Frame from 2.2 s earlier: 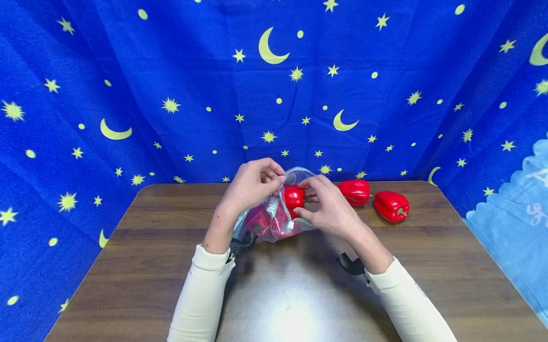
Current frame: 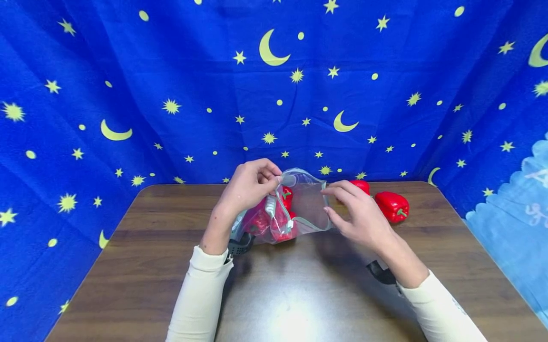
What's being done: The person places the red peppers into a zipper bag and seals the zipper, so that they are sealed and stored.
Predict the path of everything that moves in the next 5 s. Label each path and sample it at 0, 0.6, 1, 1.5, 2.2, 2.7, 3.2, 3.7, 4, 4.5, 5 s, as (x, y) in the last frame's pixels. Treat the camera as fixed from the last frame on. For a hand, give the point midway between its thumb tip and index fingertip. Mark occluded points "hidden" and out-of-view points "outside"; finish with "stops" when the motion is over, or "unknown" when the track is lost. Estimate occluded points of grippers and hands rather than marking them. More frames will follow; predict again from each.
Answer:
red bell pepper: (392, 207) (392, 207) (392, 207) (392, 207) (391, 207) (392, 204) (394, 199) (384, 196) (379, 196) (353, 198) (342, 198)
right hand: (322, 203) (360, 205) (377, 206) (389, 203) (389, 207) (392, 206) (394, 202) (385, 201) (379, 202) (355, 204) (343, 204)

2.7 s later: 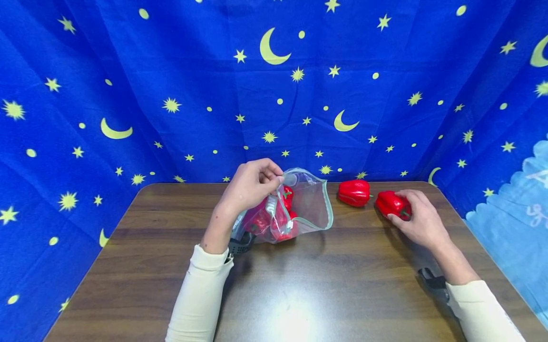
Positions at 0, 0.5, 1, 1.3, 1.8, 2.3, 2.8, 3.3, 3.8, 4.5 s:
red bell pepper: (392, 204) (394, 199) (384, 196) (379, 197) (353, 198) (342, 198) (325, 200) (309, 201) (299, 205) (289, 206)
left hand: (280, 179) (280, 179) (280, 179) (281, 179) (282, 179) (283, 180) (283, 180) (285, 181) (287, 181) (291, 182)
right hand: (392, 206) (394, 201) (385, 201) (379, 202) (355, 203) (343, 204) (325, 205) (311, 205) (298, 205) (292, 204)

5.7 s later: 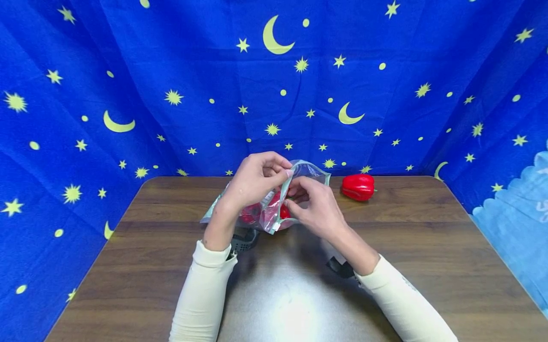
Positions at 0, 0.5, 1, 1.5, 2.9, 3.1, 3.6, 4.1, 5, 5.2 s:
red bell pepper: (358, 187) (358, 187) (358, 187) (358, 187) (358, 187) (358, 187) (358, 187) (358, 187) (355, 178) (353, 176)
right hand: (284, 197) (281, 196) (283, 196) (294, 193) (350, 174) (353, 175) (358, 182) (360, 184) (358, 177) (356, 174)

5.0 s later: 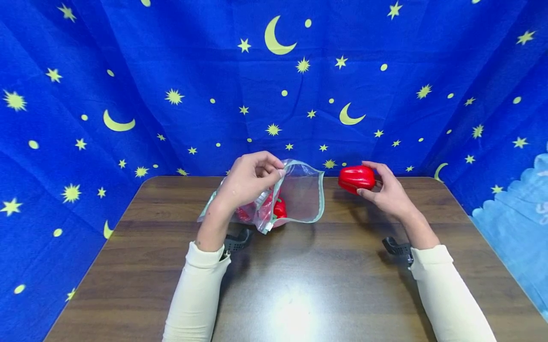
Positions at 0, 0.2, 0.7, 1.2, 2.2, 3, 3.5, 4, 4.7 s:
red bell pepper: (357, 180) (355, 177) (352, 175) (344, 181) (312, 191) (298, 186) (293, 187) (287, 189) (280, 196)
right hand: (359, 178) (357, 175) (354, 173) (345, 180) (315, 191) (302, 187) (298, 189) (295, 190) (290, 195)

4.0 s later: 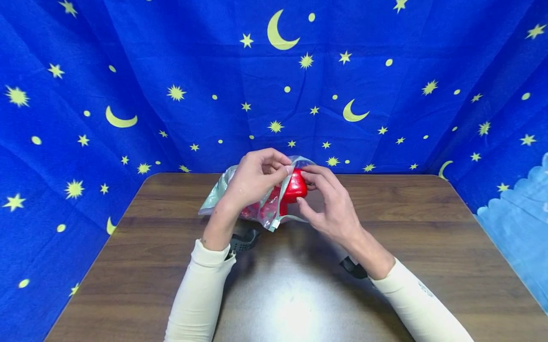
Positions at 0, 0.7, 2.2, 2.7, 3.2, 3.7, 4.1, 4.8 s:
red bell pepper: (289, 186) (282, 194) (275, 203) (279, 208) (284, 209) (285, 204) stops
left hand: (288, 168) (292, 170) (295, 171) (293, 170) (293, 168) (286, 156) (281, 152) (290, 157)
right hand: (298, 187) (292, 192) (287, 208) (292, 204) (300, 202) (311, 200) (311, 203) (288, 221)

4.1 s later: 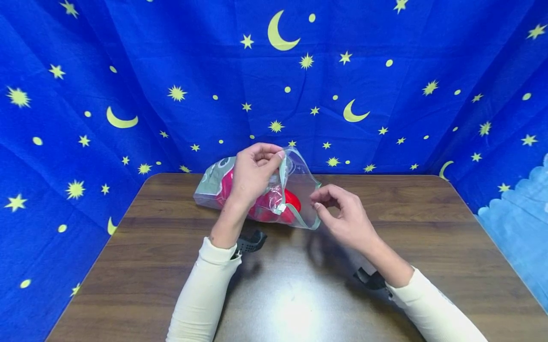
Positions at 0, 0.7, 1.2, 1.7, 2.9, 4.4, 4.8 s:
red bell pepper: (284, 203) (287, 203) (290, 202) (290, 201) (292, 197) stops
left hand: (281, 153) (290, 157) (299, 163) (302, 169) (320, 239) (307, 217) (307, 220)
right hand: (311, 203) (288, 221) (296, 215) (302, 218) (310, 207) (310, 225) (310, 227)

